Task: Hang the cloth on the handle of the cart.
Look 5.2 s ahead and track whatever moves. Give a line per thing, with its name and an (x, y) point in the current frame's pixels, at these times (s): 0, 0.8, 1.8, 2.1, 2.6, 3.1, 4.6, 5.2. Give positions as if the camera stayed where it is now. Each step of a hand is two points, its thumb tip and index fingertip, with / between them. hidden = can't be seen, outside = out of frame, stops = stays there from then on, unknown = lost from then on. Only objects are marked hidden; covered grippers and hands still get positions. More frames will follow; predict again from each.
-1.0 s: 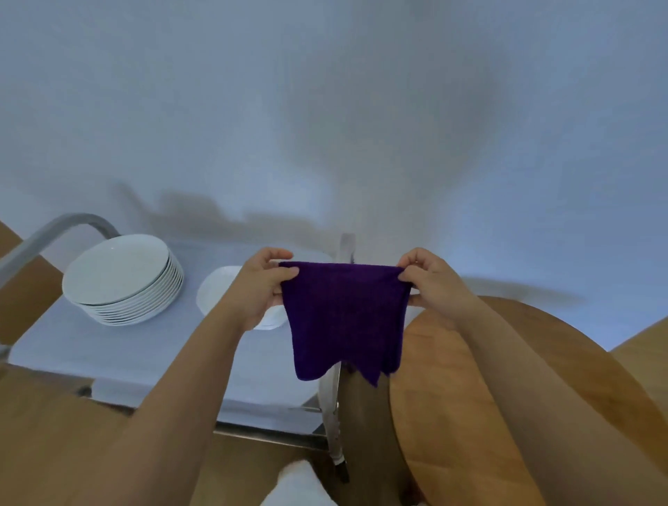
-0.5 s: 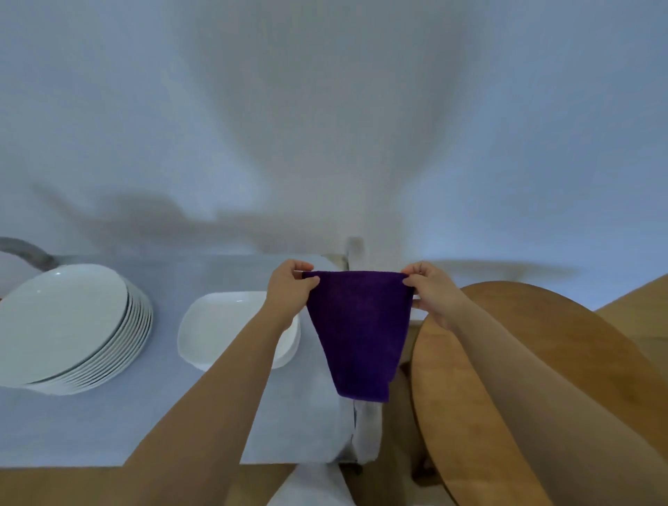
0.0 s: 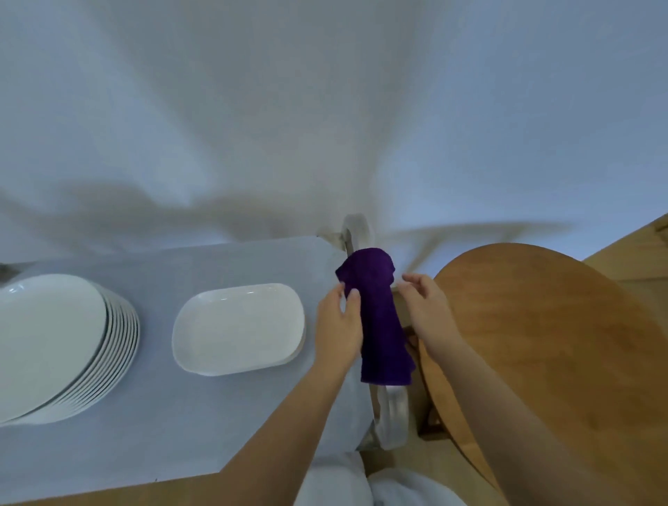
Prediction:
purple cloth: (377, 313) (384, 291) stops
left hand: (354, 289)/(344, 278) (173, 380)/(170, 367) (187, 341)/(194, 328) (183, 339)/(190, 330) outside outside outside outside
right hand: (398, 278)/(398, 272) (274, 376)/(284, 334) (272, 319)/(302, 300) (267, 319)/(300, 301) (72, 350)/(126, 315) (108, 333)/(126, 300) (107, 344)/(125, 312) (110, 340)/(139, 309)

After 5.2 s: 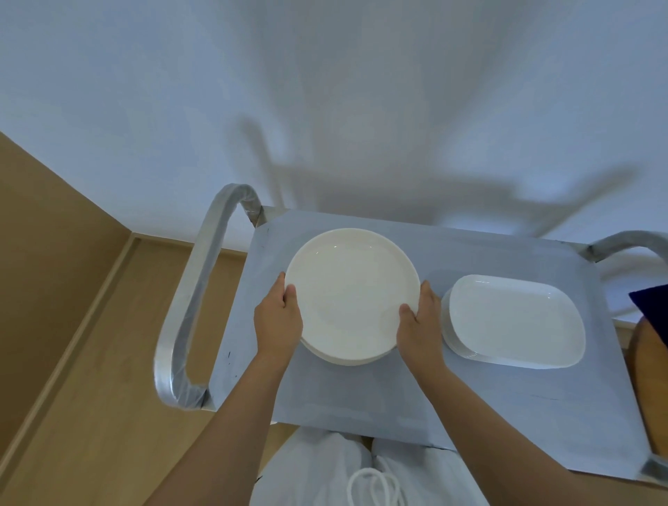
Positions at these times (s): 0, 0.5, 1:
left hand: (285, 282)/(283, 268) (295, 285)/(296, 288) (307, 308)/(307, 285)
right hand: (407, 305)/(426, 280) (401, 291)/(398, 285) (387, 308)/(395, 290)

